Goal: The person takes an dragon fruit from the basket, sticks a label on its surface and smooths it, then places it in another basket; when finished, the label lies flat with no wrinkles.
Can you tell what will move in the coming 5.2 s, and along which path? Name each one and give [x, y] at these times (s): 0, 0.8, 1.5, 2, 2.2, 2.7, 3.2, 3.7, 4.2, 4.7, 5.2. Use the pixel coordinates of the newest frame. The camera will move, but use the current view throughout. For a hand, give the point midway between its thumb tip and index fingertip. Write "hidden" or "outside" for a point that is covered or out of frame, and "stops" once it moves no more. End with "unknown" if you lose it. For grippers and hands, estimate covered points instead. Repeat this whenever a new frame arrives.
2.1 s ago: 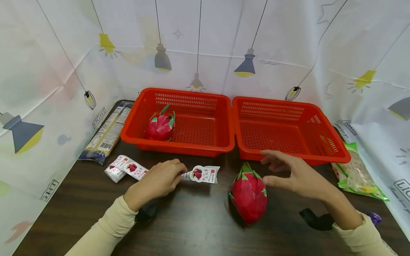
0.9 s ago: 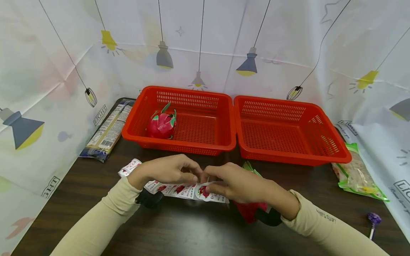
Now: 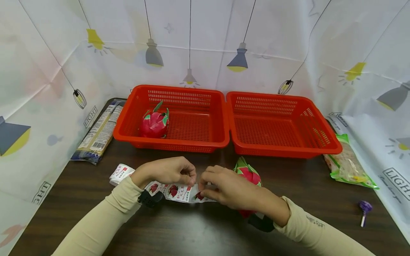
red dragon fruit with green tips: [247, 183] [247, 183] [247, 183] [247, 183] [247, 183] [247, 183] [247, 183] [260, 186] [263, 187] [300, 189] [335, 116]
roll of fruit labels with unrolled strip: [161, 190] [158, 183] [141, 175] [140, 174] [140, 174] [144, 176] [168, 179] stops
white dragon fruit sticker label: [202, 196] [248, 186] [246, 192] [245, 191] [245, 191] [246, 191] [248, 192] [250, 187] [250, 186] [261, 189] [299, 114]
white dragon fruit sticker label: [177, 192] [172, 182] [172, 182] [172, 182] [172, 182] [172, 182] [172, 182] [172, 182] [172, 182] [172, 182] hidden
left hand: [199, 183] [191, 176] [190, 175] [191, 173] [191, 173] [196, 171] [246, 175] [266, 184] [264, 185] [285, 187] [314, 120]
right hand: [209, 192] [258, 180] [257, 186] [254, 185] [253, 190] [259, 189] [344, 145] [342, 144] [343, 144] [344, 143] [347, 145]

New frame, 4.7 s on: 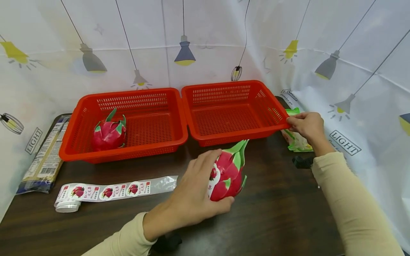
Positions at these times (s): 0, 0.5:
red dragon fruit with green tips: [224, 175] [244, 103]
white dragon fruit sticker label: [213, 178] [238, 102]
left hand: [235, 171] [252, 105]

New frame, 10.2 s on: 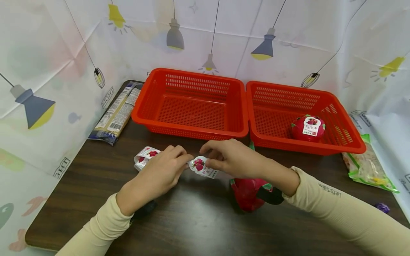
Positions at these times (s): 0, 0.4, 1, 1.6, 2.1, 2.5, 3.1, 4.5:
roll of fruit labels with unrolled strip: [188, 164] [184, 166] [180, 172] [180, 172] [179, 173] [167, 166] [167, 165] [171, 165]
white dragon fruit sticker label: [203, 167] [202, 172] [198, 180] [195, 177] [202, 169] [244, 158] [248, 185] [250, 184]
left hand: [197, 162] [196, 159] [194, 164] [192, 163] [186, 165] [178, 160] [177, 158] [184, 152]
right hand: [211, 160] [208, 166] [203, 174] [201, 172] [212, 163] [256, 157] [260, 182] [256, 188]

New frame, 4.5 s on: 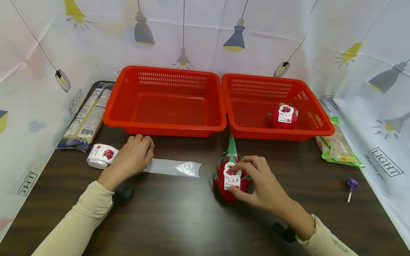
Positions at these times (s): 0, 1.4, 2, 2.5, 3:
red dragon fruit with a long green leaf: [232, 178] [248, 173] [248, 175] [265, 171] hidden
left hand: [164, 152] [251, 174] [252, 176] [255, 171] unknown
right hand: [238, 179] [321, 122] [334, 127] [335, 128] unknown

